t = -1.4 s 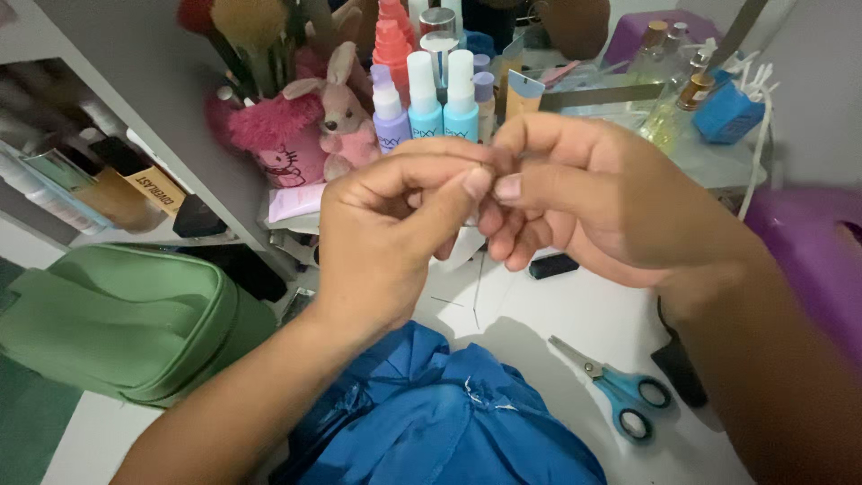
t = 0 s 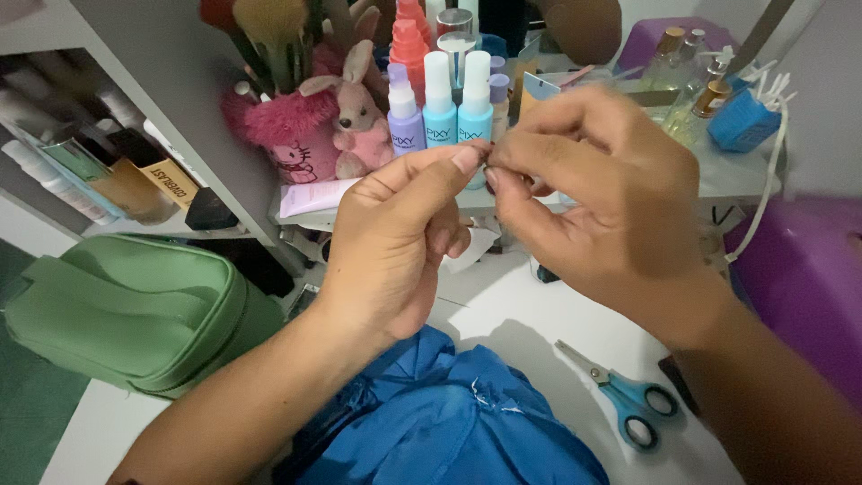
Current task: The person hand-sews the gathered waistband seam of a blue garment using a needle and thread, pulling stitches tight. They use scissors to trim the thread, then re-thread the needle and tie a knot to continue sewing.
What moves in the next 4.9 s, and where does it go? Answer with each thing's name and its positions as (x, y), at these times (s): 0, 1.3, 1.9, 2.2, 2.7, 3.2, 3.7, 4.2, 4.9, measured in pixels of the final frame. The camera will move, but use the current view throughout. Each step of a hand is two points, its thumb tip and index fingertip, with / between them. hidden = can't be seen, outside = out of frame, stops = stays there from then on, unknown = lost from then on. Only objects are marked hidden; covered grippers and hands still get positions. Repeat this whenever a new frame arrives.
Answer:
dark thread with needle: (486, 175) (496, 237) (494, 237) (483, 249) (507, 253) (505, 256) (514, 257) (516, 252) (486, 270)
left hand: (457, 162)/(478, 156) (503, 208)/(500, 192) (482, 196)/(485, 192) (487, 201)/(484, 198) (498, 212)/(504, 205) (500, 213)/(503, 213) (505, 213)/(507, 202) (503, 205)/(507, 180) (500, 200)/(512, 190)
right hand: (495, 175)/(496, 146) (572, 191)/(527, 204) (588, 225)/(533, 197) (554, 202)/(537, 161) (544, 211)/(535, 167) (544, 215)/(543, 180) (540, 214)/(542, 187) (546, 189)/(533, 183) (541, 183)/(530, 165)

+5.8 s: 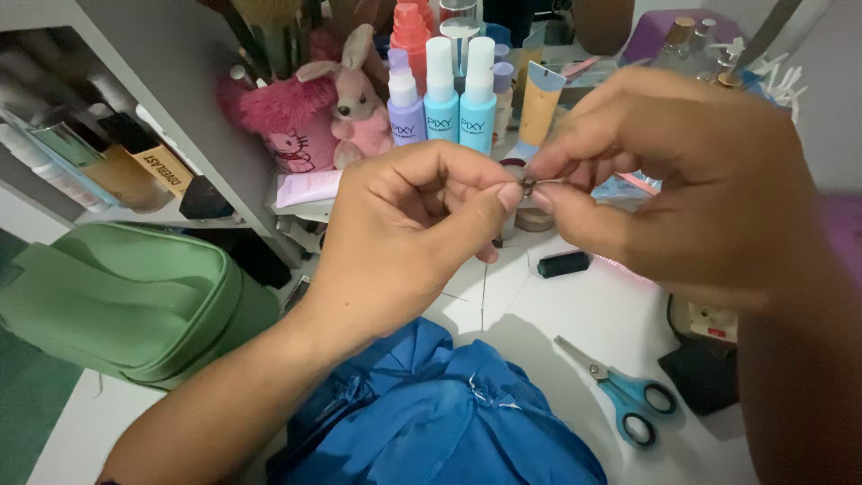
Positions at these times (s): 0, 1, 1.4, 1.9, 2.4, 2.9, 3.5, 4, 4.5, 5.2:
blue-handled scissors: (618, 388) (618, 388) (618, 388) (618, 388) (618, 388) (618, 388) (638, 423) (658, 415) (628, 395) (664, 413)
dark thread with needle: (485, 269) (477, 269) (482, 274) (482, 263) (471, 275) (484, 220) (509, 227) (533, 260) (539, 273) (538, 267)
left hand: (507, 196)/(513, 191) (507, 197)/(513, 190) (508, 196)/(512, 191) (508, 193)/(513, 187) (507, 196)/(512, 190) (524, 211)/(524, 203) (543, 227)/(548, 214) (567, 259)/(568, 244) (575, 277)/(572, 267) (569, 272)/(567, 265)
right hand: (551, 205)/(551, 163) (548, 191)/(559, 162) (543, 203)/(549, 168) (552, 196)/(562, 164) (551, 199)/(555, 157) (645, 411)/(648, 380) (635, 441)/(643, 404) (612, 434)/(607, 358) (602, 421)/(580, 362) (619, 416)/(600, 352)

